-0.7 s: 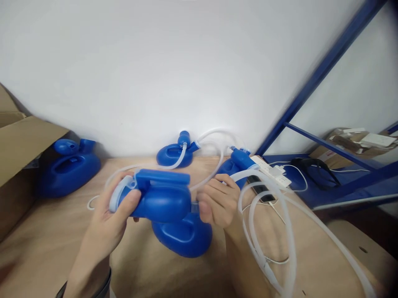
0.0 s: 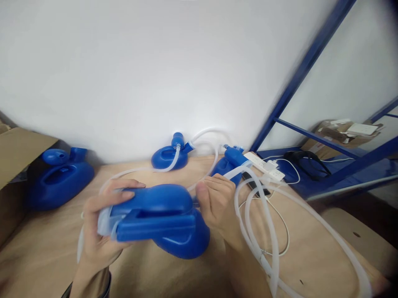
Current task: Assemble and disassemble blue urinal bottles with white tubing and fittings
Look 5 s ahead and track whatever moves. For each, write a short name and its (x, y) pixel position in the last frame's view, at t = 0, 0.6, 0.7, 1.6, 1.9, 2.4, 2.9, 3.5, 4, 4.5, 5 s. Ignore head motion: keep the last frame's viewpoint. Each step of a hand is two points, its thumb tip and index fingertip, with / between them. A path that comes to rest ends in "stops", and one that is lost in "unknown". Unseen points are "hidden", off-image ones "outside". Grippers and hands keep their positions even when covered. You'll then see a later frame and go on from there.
blue urinal receiver with handle and translucent cap: (152, 211) (144, 200) (140, 197) (136, 188) (135, 186) (138, 189) (139, 192) (154, 200) (145, 193) stops
long white corrugated hose: (254, 175) (274, 176) (275, 175) (258, 167) (252, 165) (248, 164) (249, 166) (252, 178) (257, 172) (255, 166) (252, 167)
left hand: (135, 225)/(129, 197) (136, 217)/(122, 191) (127, 213)/(114, 189) unknown
right hand: (199, 182)/(200, 204) (196, 178)/(191, 180) (191, 182)/(190, 170) (180, 178)/(174, 178) (179, 176)/(172, 182) (181, 178)/(178, 184) (179, 179)/(177, 187) (182, 179)/(182, 190) (188, 170)/(174, 185) (184, 171)/(185, 193) (181, 172)/(193, 193)

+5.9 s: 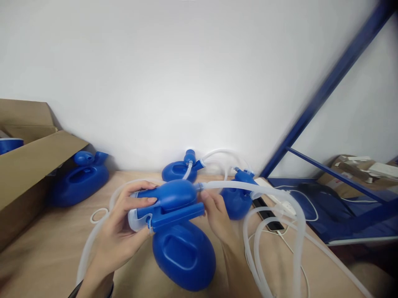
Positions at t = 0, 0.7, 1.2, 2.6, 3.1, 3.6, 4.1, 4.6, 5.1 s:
blue urinal receiver with handle and translucent cap: (168, 199) (6, 200) hidden hidden (146, 172) (154, 170) (152, 176) (148, 170) (146, 174)
blue oval urinal bottle with hose fitting: (185, 254) (185, 254) (185, 251) hidden (156, 195) (159, 194) (153, 203) (153, 188) (149, 194)
long white corrugated hose: (267, 190) hidden hidden hidden (198, 207) (205, 194) (205, 205) (209, 193) (207, 199)
blue oval urinal bottle: (79, 184) (79, 184) (79, 184) (79, 184) (79, 184) (79, 184) (81, 183) (70, 212) (57, 239)
blue urinal receiver with handle: (83, 158) (83, 158) (83, 158) (83, 158) (83, 158) (83, 158) (84, 158) (69, 176) (68, 179)
left hand: (156, 213)/(153, 205) outside unknown
right hand: (202, 187)/(200, 209) (218, 219)/(213, 197) (211, 272)/(208, 238) unknown

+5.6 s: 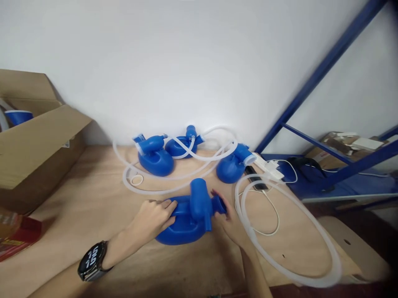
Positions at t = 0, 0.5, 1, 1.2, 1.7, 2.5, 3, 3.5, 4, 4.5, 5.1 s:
blue oval urinal bottle: (182, 222) (184, 221) (187, 227) (188, 228) (192, 234) (194, 238) (195, 237) (195, 234) (196, 235) (201, 233) (208, 233)
blue urinal receiver with handle: (200, 200) (206, 194) (203, 192) (200, 191) (200, 193) (200, 196) (200, 196) (197, 193) (198, 195) (190, 200) (194, 212)
white plastic ring: hidden hidden (185, 182) (183, 184) (181, 190) (181, 194) (181, 194) (179, 195) (179, 195) (175, 211) (185, 232)
white plastic ring: (137, 180) (137, 180) (137, 180) (137, 180) (137, 180) (137, 180) (137, 180) (138, 179) (151, 177) (182, 171) (179, 190)
left hand: (170, 215)/(172, 208) (187, 200)/(189, 188) (191, 183)/(188, 165) (185, 182)/(190, 167) (184, 197)/(187, 178) (175, 202)/(185, 191) (180, 205)/(185, 179) (143, 181)/(141, 182) (149, 177)/(147, 181) (184, 174)/(178, 172) (181, 199)/(187, 186)
right hand: (214, 210)/(212, 189) (203, 208)/(207, 184) (205, 206)/(203, 182) (205, 205)/(200, 181) (206, 204)/(196, 184) (207, 207)/(195, 187) (205, 208)/(195, 188) (213, 197)/(196, 177) (208, 212)/(210, 191) (205, 220)/(198, 195) (201, 224)/(198, 205)

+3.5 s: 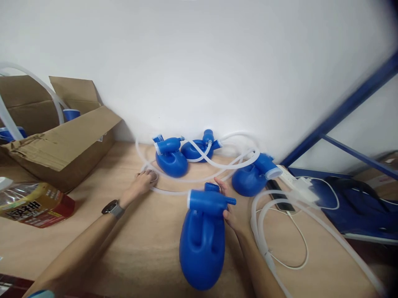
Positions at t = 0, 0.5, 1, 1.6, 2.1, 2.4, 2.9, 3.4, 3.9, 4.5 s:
blue oval urinal bottle: (202, 245) (202, 243) (209, 242) (219, 239) (223, 237) (223, 232) (221, 235) (202, 232) (198, 221) (200, 196)
blue urinal receiver with handle: (208, 201) (209, 203) (200, 208) (202, 221) (212, 241) (210, 243) (210, 243) (194, 201) (174, 196) (184, 243)
white plastic ring: (189, 199) (189, 200) (184, 215) (191, 240) (211, 278) (201, 277) (209, 276) (182, 216) (156, 198) (175, 224)
white plastic ring: (153, 176) (164, 176) (195, 175) (191, 194) hidden hidden hidden hidden (192, 173) (196, 168)
left hand: (157, 179)/(155, 180) (163, 176)/(160, 180) (197, 179)/(190, 175) (191, 204)/(198, 192) (175, 242)/(183, 239) (166, 246)/(178, 271) (178, 256)/(206, 245) (182, 194)/(188, 182) (165, 199)/(158, 186) (177, 232)/(180, 214)
right hand: (226, 209)/(208, 184) (218, 224)/(222, 201) (214, 232)/(209, 203) (210, 235)/(208, 214) (222, 246)/(206, 219) (222, 247)/(206, 225) (217, 242)/(205, 223) (200, 212)/(200, 198) (200, 201)/(206, 189) (170, 276)/(185, 219)

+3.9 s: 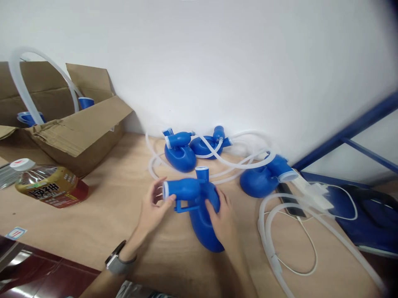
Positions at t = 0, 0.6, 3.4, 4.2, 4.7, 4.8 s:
blue oval urinal bottle: (208, 217) (217, 187) stops
blue urinal receiver with handle: (183, 190) (192, 237) (207, 216) (201, 213) (196, 203) (196, 209)
white plastic ring: (165, 190) (184, 217) (190, 201) hidden hidden hidden
translucent cap with strap: hidden hidden hidden (182, 201) (174, 192) (174, 193)
left hand: (175, 193)/(168, 179) (186, 225)/(189, 209) unknown
right hand: (209, 197)/(214, 186) (178, 266)/(194, 213) (205, 229)/(209, 204) (203, 225)/(202, 202) (191, 218)/(196, 196) (190, 229)/(194, 204)

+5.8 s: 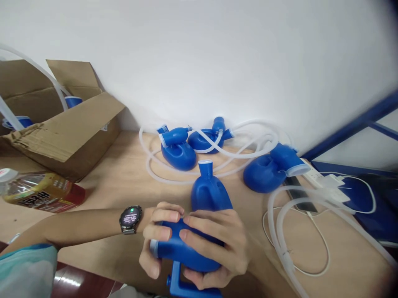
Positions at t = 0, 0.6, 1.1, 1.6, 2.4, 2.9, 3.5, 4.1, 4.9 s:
blue urinal receiver with handle: (188, 245) (196, 228) (203, 200) (206, 178) (204, 176) (204, 176) (203, 179) (200, 179) (195, 191)
translucent cap with strap: (154, 242) (166, 221) (183, 193) (198, 169) (199, 170) (196, 176) (197, 181) (195, 180) (189, 190)
left hand: (186, 243)/(197, 206) (161, 231)/(176, 209) (196, 175)/(203, 181) (207, 182)/(219, 179) (205, 176)/(213, 177) (208, 184)/(213, 184) (206, 189)/(215, 192) (203, 191)/(216, 191) (205, 204)/(211, 174)
right hand: (188, 272)/(180, 235) (191, 248)/(188, 220) (198, 210)/(198, 197) (221, 180)/(212, 165) (220, 181)/(210, 175) (217, 179)/(213, 171) (217, 189)/(211, 174) (215, 190)/(208, 173) (212, 194)/(204, 186)

